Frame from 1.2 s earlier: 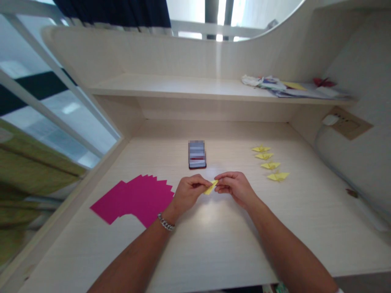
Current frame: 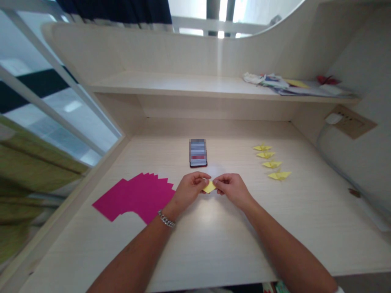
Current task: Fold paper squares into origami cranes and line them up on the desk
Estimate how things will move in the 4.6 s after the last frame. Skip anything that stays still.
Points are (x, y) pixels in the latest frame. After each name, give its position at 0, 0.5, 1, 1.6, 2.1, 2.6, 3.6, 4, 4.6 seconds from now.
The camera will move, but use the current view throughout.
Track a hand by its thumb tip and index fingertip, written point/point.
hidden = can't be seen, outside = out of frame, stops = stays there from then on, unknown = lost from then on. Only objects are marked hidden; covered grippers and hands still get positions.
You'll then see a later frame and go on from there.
left hand: (211, 181)/(211, 179) (213, 189)/(211, 177) (211, 184)/(211, 178) (209, 181)/(208, 173) (210, 180)/(210, 182) (212, 182)/(212, 184) stops
right hand: (214, 183)/(213, 186) (212, 182)/(212, 185) (212, 181)/(212, 184) (214, 180)/(215, 184) (219, 175)/(217, 180) (216, 180)/(216, 187) (217, 184)/(214, 184) (218, 180)/(215, 181) (215, 184)/(215, 187)

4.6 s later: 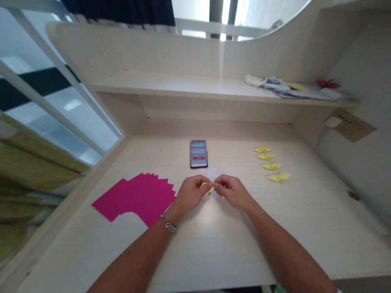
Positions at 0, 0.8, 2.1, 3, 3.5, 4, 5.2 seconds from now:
folded yellow origami paper: (208, 187) (203, 181) (216, 190) (210, 178) stops
left hand: (213, 184)/(213, 187) (205, 179)/(205, 182) (216, 189)/(217, 189) (210, 179)/(211, 178) (210, 177)/(210, 178) (213, 181)/(213, 183) (207, 175)/(210, 176)
right hand: (215, 185)/(215, 188) (225, 185)/(222, 185) (220, 183)/(220, 186) (210, 185)/(217, 178) (218, 178)/(214, 175) (219, 176)/(219, 176) (219, 180)/(215, 178)

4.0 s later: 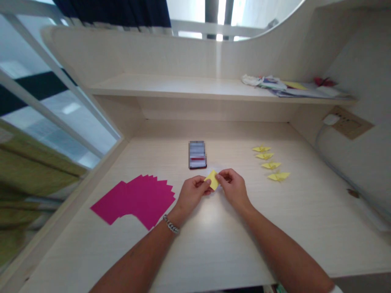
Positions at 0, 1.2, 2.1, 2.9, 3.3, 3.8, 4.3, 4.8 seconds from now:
left hand: (213, 181)/(212, 183) (207, 176)/(209, 176) (210, 180)/(211, 178) (211, 187)/(212, 188) (211, 187)/(211, 174) (210, 186)/(211, 177) stops
right hand: (218, 176)/(219, 176) (218, 180)/(214, 178) (217, 181)/(212, 181) (217, 185)/(212, 186) (212, 187)/(210, 179) (215, 185)/(209, 181) (217, 177)/(217, 174) (219, 175)/(219, 175)

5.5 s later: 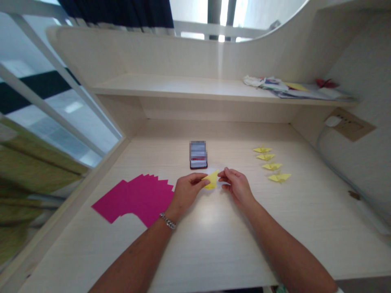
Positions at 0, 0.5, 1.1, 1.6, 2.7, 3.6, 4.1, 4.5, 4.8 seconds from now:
folded yellow origami paper: (211, 180) (215, 183) (209, 185) (207, 185) (208, 186) stops
left hand: (208, 181)/(208, 177) (213, 183)/(213, 177) (211, 181)/(211, 177) (210, 179)/(211, 177) (211, 183)/(214, 179) (213, 183)/(213, 176) (213, 181)/(216, 180) (212, 181)/(215, 182) (213, 185)/(216, 178)
right hand: (225, 170)/(221, 175) (216, 179)/(215, 181) (215, 180)/(212, 179) (214, 180)/(215, 185) (211, 184)/(208, 179) (212, 184)/(210, 179) (214, 181)/(211, 179) (212, 183)/(210, 179) (212, 184)/(211, 180)

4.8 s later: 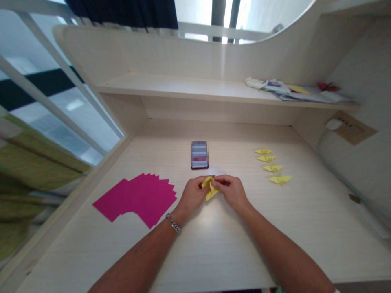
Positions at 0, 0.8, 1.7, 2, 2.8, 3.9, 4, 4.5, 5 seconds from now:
left hand: (214, 185)/(217, 179) (212, 184)/(214, 179) (214, 191)/(216, 194) (214, 190)/(214, 196) (213, 182)/(215, 177) (209, 179)/(213, 175) (210, 180)/(213, 175) (210, 180)/(213, 176) (213, 182)/(216, 178)

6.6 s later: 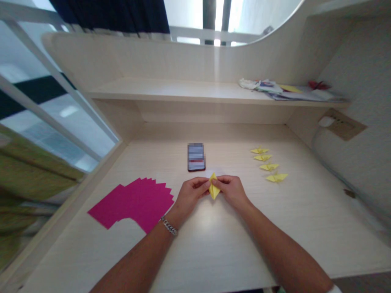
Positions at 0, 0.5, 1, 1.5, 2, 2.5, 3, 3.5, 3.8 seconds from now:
folded yellow origami paper: (214, 187) (211, 190) (212, 186) (211, 189) (212, 192) (211, 197) (212, 198) (212, 193) (215, 190)
left hand: (211, 184)/(212, 181) (210, 185)/(209, 183) (211, 186)/(211, 180) (210, 184)/(210, 183) (213, 185)/(212, 186) (214, 191)/(213, 194) (215, 191)/(214, 192) (213, 186)/(214, 189) (212, 187)/(213, 182)

